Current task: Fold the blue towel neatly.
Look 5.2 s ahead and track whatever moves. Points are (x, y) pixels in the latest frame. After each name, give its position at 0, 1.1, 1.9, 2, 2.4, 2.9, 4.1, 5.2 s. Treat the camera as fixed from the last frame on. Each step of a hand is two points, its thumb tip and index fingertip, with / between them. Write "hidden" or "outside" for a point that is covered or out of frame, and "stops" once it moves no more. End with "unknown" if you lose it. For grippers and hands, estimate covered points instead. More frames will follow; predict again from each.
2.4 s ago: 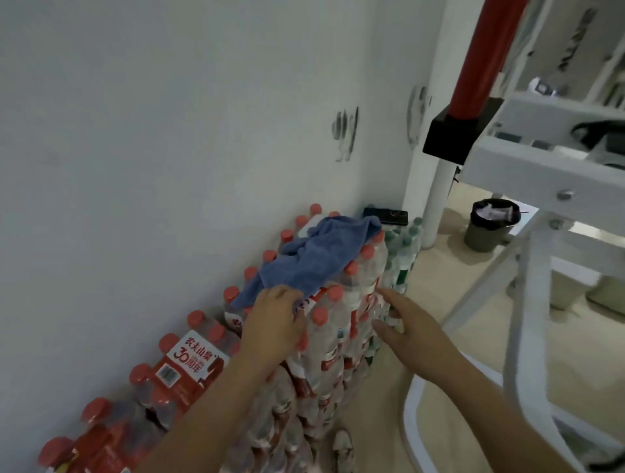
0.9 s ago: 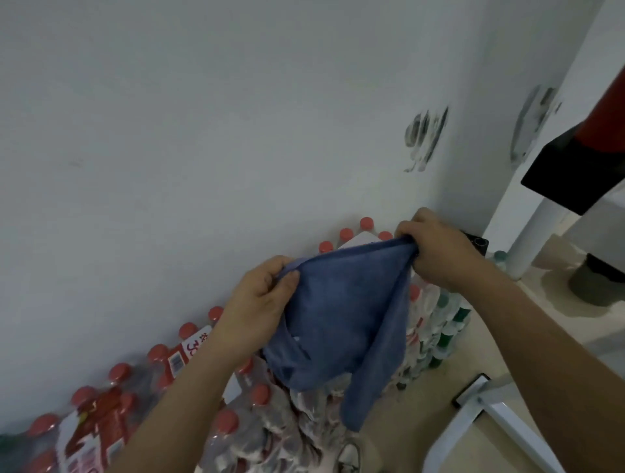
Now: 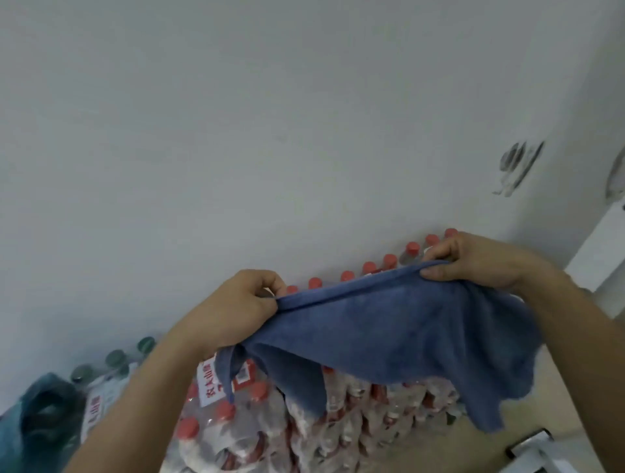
blue towel: (386, 332) (210, 383) (182, 380) (189, 380) (187, 379) (243, 367) (326, 323) (308, 322)
left hand: (271, 305)/(282, 310) (144, 389)/(157, 358) (277, 382)/(297, 371) (297, 369)/(316, 348) (297, 326)/(297, 333) (297, 266)/(298, 275) (358, 236)/(358, 239) (418, 299)/(409, 273)
right hand: (416, 273)/(416, 280) (267, 297)/(270, 297) (301, 373)/(318, 348) (313, 372)/(319, 357) (344, 361)/(343, 368) (375, 328)/(374, 341) (418, 297)/(418, 279) (439, 299)/(434, 299)

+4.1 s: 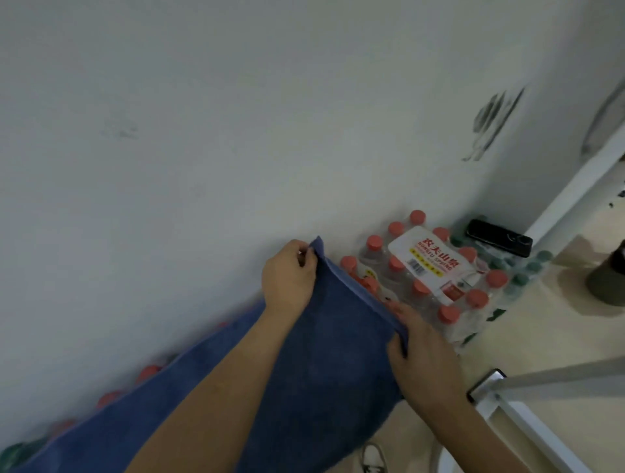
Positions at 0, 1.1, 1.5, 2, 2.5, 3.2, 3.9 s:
blue towel: (273, 390) (249, 389) (250, 420) (237, 417) (217, 428) (143, 470) (167, 455)
left hand: (306, 247)/(307, 249) (391, 327)/(376, 286) (244, 368)/(257, 354) outside/(19, 467) outside outside outside
right hand: (391, 329)/(389, 301) (418, 327)/(410, 320) (317, 346)/(314, 321) outside/(91, 450) outside outside outside

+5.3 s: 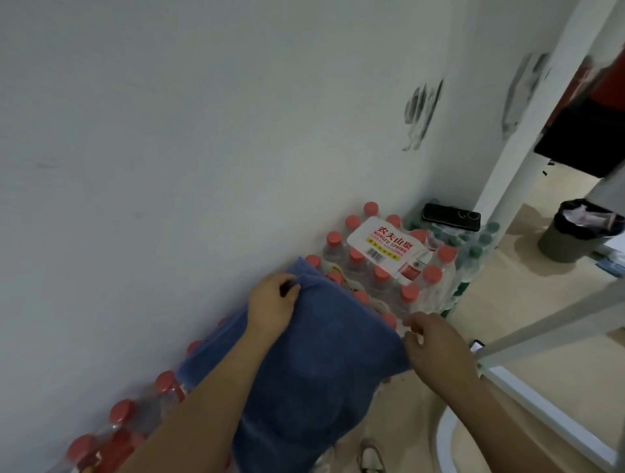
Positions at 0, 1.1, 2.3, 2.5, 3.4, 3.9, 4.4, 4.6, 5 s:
blue towel: (312, 366) (313, 355) (308, 351) (305, 348) outside outside outside outside outside
left hand: (294, 284)/(297, 282) (300, 274)/(303, 273) (269, 296)/(261, 305) (206, 333)/(200, 337) outside outside outside outside outside
right hand: (410, 331)/(403, 333) (312, 258)/(309, 260) (302, 252)/(299, 251) (314, 232)/(311, 230) (393, 199)/(388, 191) (44, 390)/(48, 392) outside/(5, 472) outside outside/(238, 450)

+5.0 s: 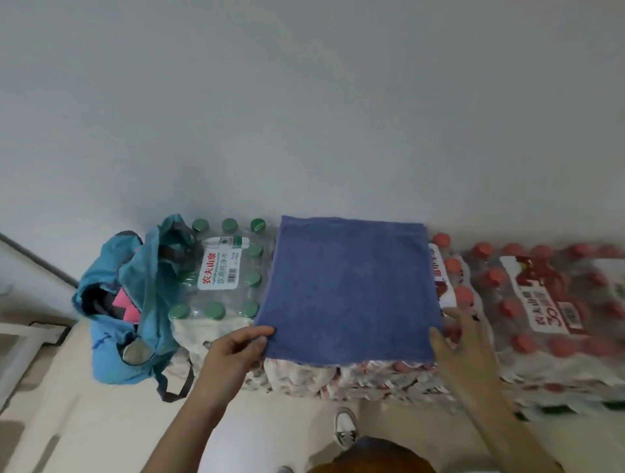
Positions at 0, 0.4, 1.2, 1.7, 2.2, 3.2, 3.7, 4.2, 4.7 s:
blue towel: (352, 291) (349, 298) (366, 309) (365, 328) (364, 281) (363, 277) (363, 281) (363, 277) (302, 247)
left hand: (263, 341)/(273, 332) (265, 353)/(278, 342) (267, 365)/(276, 352) (259, 371)/(272, 381) (280, 244)/(285, 250) (280, 240)/(284, 238) (305, 249)/(304, 236) (299, 246)/(301, 238) (200, 270)/(228, 252)
right hand: (429, 325)/(436, 314) (430, 360)/(431, 348) (470, 370)/(459, 357) (476, 403)/(475, 404) (456, 248)/(454, 259) (426, 243)/(430, 237) (415, 254)/(407, 241) (420, 253)/(411, 243) (387, 306)/(356, 272)

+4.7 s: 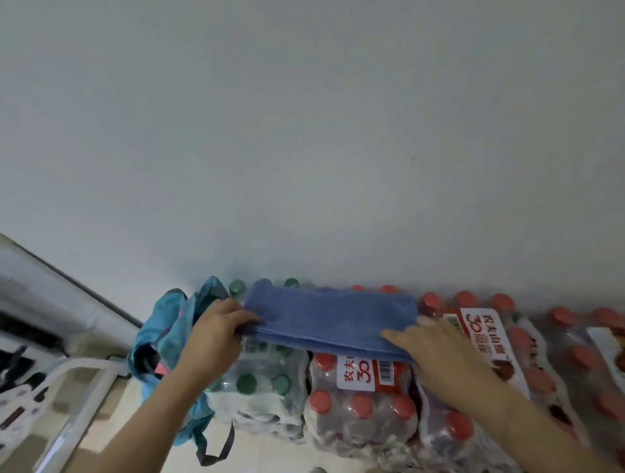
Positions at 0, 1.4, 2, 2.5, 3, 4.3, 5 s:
blue towel: (330, 319) (298, 331) (333, 342) (327, 370) (329, 367) (350, 278) (347, 340)
left hand: (228, 343)/(255, 324) (257, 316)/(259, 275) (316, 309)/(345, 284) (314, 331)/(327, 324) (323, 306)/(316, 321) (307, 304)/(334, 273) (318, 382)/(334, 361)
right hand: (431, 394)/(391, 349) (285, 302)/(289, 289) (329, 335)/(321, 298) (355, 354)/(350, 342) (360, 327)/(362, 330) (377, 327)/(371, 306) (368, 381)/(353, 342)

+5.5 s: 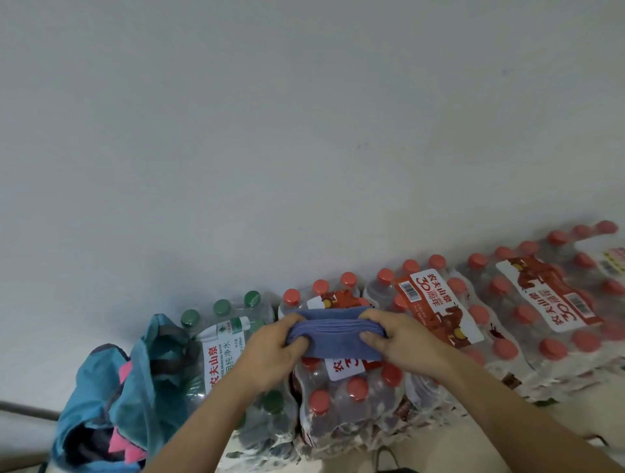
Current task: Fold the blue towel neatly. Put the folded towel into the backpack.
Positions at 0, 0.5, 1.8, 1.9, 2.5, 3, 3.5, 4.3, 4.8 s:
blue towel: (335, 334) (332, 328) (333, 284) (323, 300) outside (56, 397) (54, 395) (55, 442) hidden
teal backpack: (122, 402) (122, 402) (122, 402) (122, 402) (122, 402) (122, 402) (109, 442) (60, 447) (1, 460)
left hand: (305, 335)/(311, 336) (303, 314)/(295, 306) (329, 313)/(317, 293) (334, 325)/(317, 308) outside outside/(14, 457) (56, 408)/(53, 416) (21, 415)/(56, 388) outside
right hand: (360, 331)/(358, 333) (355, 309)/(359, 313) (349, 290)/(343, 269) (333, 287)/(316, 266) outside/(106, 448) (49, 364)/(62, 342) (43, 362)/(52, 343) (70, 392)/(76, 378) (19, 346)/(8, 384)

